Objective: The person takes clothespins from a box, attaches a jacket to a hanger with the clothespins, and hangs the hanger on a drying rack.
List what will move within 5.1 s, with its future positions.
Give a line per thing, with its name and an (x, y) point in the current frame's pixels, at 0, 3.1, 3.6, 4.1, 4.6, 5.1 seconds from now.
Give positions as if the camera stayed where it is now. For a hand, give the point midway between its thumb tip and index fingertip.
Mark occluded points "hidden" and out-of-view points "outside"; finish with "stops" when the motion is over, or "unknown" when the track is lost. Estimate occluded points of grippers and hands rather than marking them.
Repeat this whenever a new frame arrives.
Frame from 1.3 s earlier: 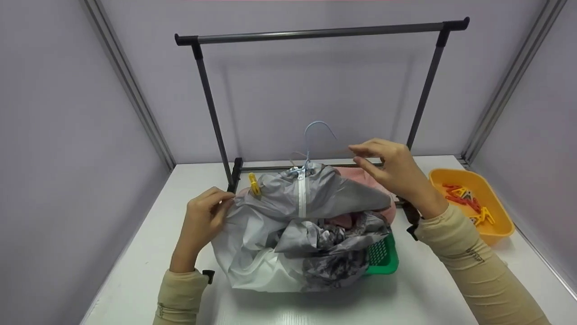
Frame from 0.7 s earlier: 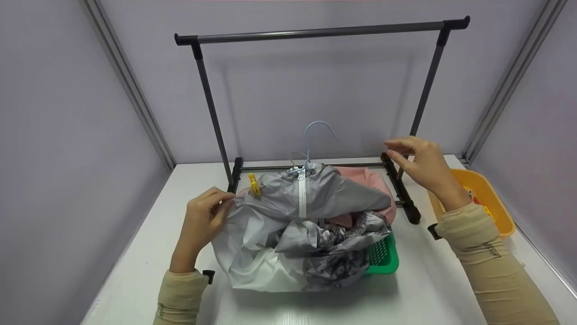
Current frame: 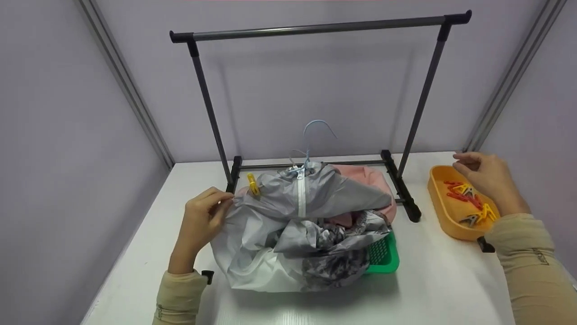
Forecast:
yellow clothespin: (488, 213) hidden hidden (473, 202) (470, 192) (466, 188)

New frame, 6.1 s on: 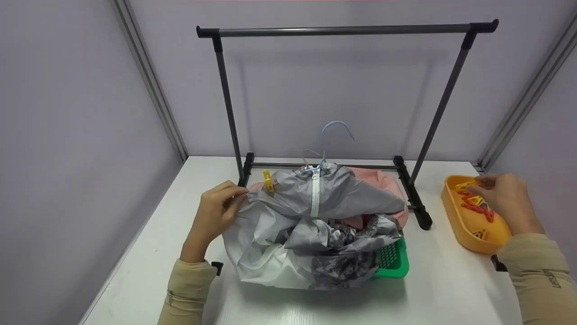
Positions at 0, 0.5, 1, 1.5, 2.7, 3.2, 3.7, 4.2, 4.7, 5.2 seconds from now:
yellow clothespin: (467, 185) (458, 178) (442, 173) (430, 171) (408, 171) (398, 175) (388, 180) (379, 184) (376, 182) (373, 185)
right hand: (471, 186) (462, 178) (449, 172) (439, 170) (416, 171) (407, 174) (398, 179) (386, 184) (384, 182) (379, 183)

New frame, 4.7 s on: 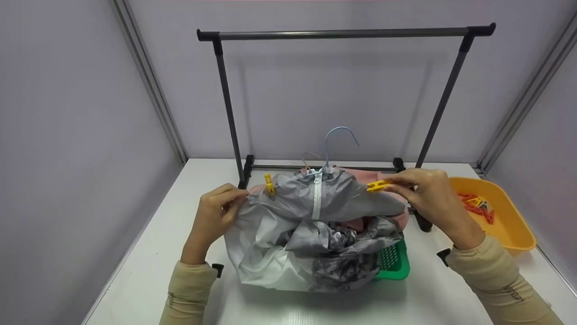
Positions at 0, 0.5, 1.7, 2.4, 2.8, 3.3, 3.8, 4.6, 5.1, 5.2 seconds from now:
light blue hanger: (325, 169) (325, 169) (324, 168) (323, 168) (323, 168) (322, 168) (322, 169) (312, 154) (306, 142) (306, 142)
yellow clothespin: (270, 184) (269, 185) (269, 185) (269, 184) (270, 185) (270, 187) (270, 188) (263, 175) (257, 163) (257, 163)
yellow clothespin: (378, 186) (374, 188) (375, 184) (374, 184) (374, 183) (374, 183) (374, 182) (366, 163) (359, 151) (360, 151)
left hand: (246, 196) (246, 196) (246, 197) (246, 197) (248, 198) (256, 199) (260, 199) (254, 190) (247, 180) (246, 179)
right hand: (385, 186) (381, 187) (379, 187) (378, 195) (379, 192) (380, 192) (382, 192) (401, 211) (406, 228) (407, 231)

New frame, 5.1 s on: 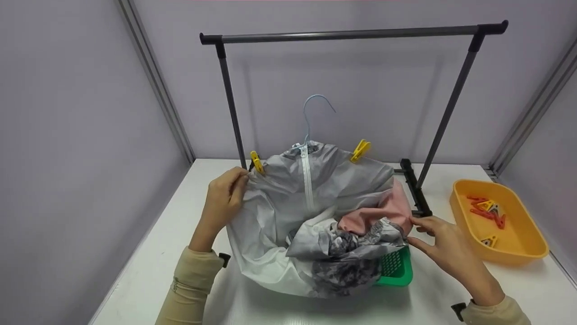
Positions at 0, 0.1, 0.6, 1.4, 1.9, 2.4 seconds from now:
light blue hanger: (306, 142) (306, 141) (298, 126) (297, 125) (298, 126) hidden
yellow clothespin: (257, 162) (257, 162) (248, 150) (248, 149) (248, 149) hidden
yellow clothespin: (360, 151) (361, 151) (353, 135) (353, 136) (353, 137) hidden
left hand: (247, 179) (246, 178) (239, 168) stops
right hand: (408, 230) (409, 233) (409, 240) (404, 274) (409, 294) unknown

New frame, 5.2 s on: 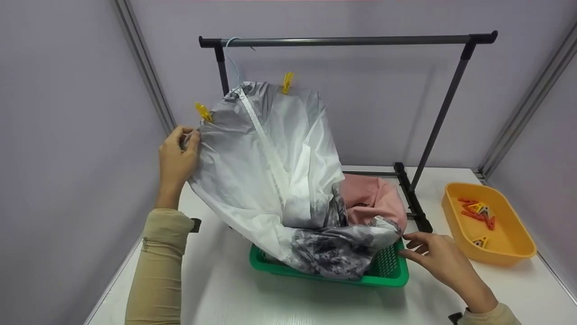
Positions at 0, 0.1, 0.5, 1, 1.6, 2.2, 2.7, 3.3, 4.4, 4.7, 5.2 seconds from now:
left hand: (195, 132) (193, 134) (190, 151) (194, 183) (220, 215) (240, 230) (242, 226) (240, 228) (237, 208) (234, 202) (229, 193)
right hand: (399, 248) (401, 245) (394, 225) (350, 220) (330, 234) (332, 239) (335, 235) (338, 229) (339, 215) (340, 209) (338, 198)

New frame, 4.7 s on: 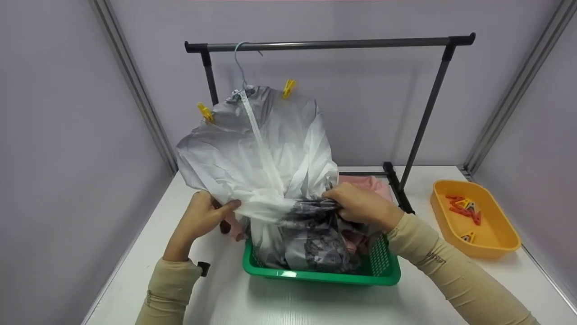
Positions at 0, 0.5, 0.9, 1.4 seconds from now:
left hand: (234, 204) (229, 195) (227, 188) unknown
right hand: (335, 210) (334, 200) (332, 192) unknown

